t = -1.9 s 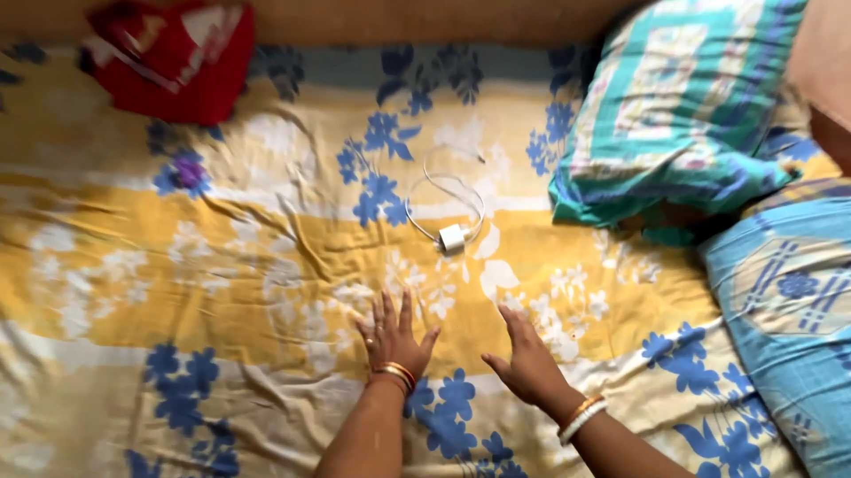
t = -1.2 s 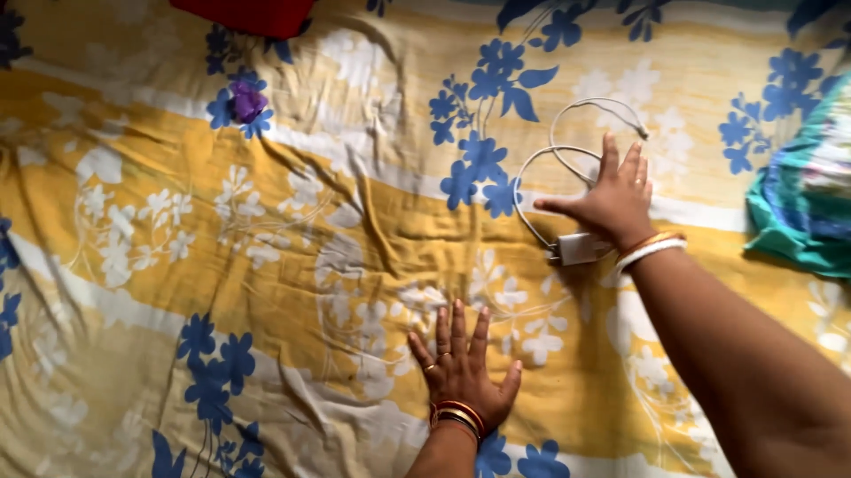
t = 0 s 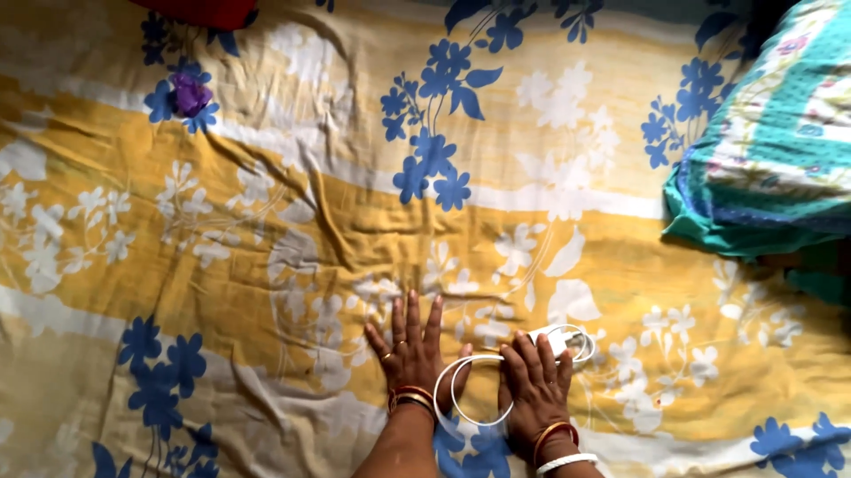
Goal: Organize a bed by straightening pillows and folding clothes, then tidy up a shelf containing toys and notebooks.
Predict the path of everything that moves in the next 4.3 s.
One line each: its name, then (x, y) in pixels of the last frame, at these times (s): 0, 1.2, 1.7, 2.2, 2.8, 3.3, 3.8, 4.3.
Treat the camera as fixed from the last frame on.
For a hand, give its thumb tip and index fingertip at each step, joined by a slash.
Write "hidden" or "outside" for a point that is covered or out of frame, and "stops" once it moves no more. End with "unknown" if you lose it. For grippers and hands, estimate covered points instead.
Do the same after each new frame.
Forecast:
white phone charger with cable: (548, 343) (540, 344) (539, 339) (538, 350) outside outside hidden hidden
left hand: (467, 350)/(435, 297) (459, 352)/(425, 302) (459, 348)/(426, 298) (454, 372)/(428, 322) outside/(416, 459) outside unknown
right hand: (505, 376)/(506, 347) (495, 378)/(498, 348) (493, 373)/(497, 345) (503, 393)/(500, 373) outside outside unknown

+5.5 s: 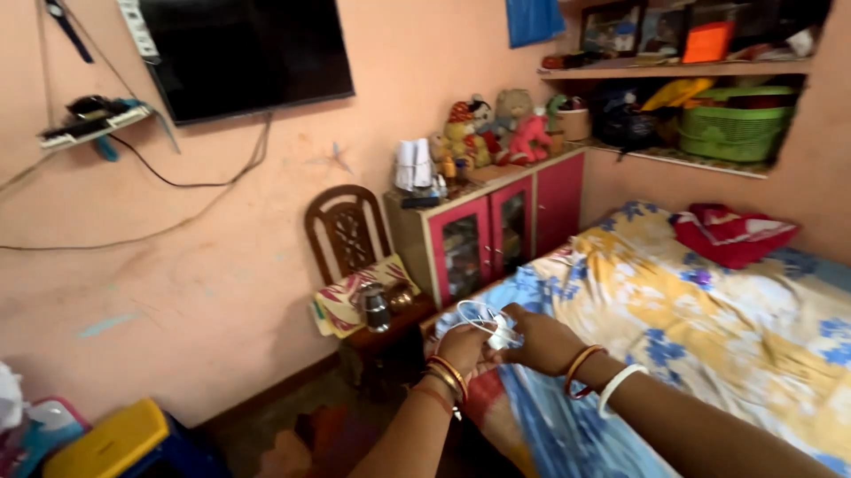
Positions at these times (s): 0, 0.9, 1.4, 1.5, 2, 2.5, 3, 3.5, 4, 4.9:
white phone charger with cable: (499, 333) (380, 246) (410, 208) (416, 204) (432, 175) (423, 133) (440, 125) hidden hidden hidden
left hand: (489, 324)/(494, 327) (348, 249)/(359, 262) (387, 195)/(400, 211) (402, 188)/(418, 200) (432, 174)/(439, 180) (409, 136)/(422, 146) (402, 144)/(424, 156) (402, 145)/(422, 157) (400, 142)/(401, 141) (430, 177)/(447, 177)
right hand: (498, 358)/(502, 312) (372, 256)/(379, 255) (402, 213)/(409, 214) (410, 210)/(422, 214) (421, 177)/(428, 179) (415, 136)/(418, 138) (430, 128)/(445, 125) (425, 144)/(440, 132) (439, 137)/(450, 128) (460, 198)/(477, 195)

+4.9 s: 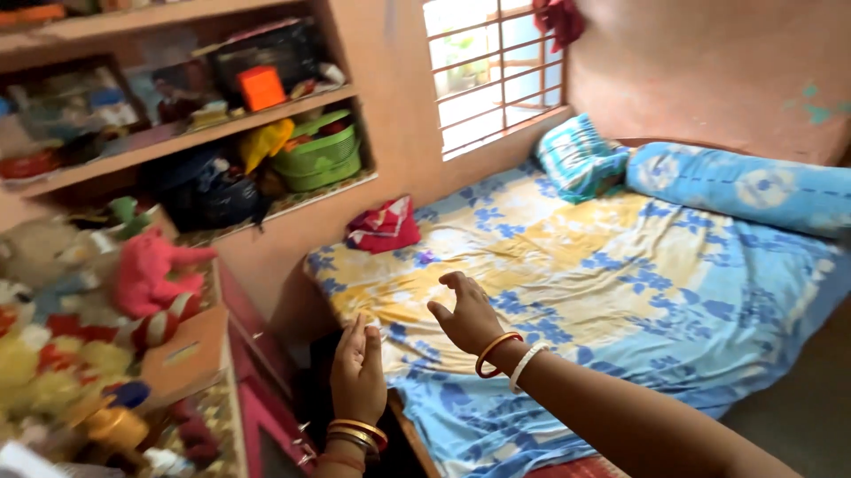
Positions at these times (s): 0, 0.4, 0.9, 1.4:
left hand: (374, 328)/(364, 313) (527, 304)/(503, 292) (710, 240)/(670, 228) (701, 184)/(671, 181)
right hand: (430, 305)/(443, 281) (583, 291)/(594, 265) (790, 235)/(806, 215) (768, 196)/(781, 174)

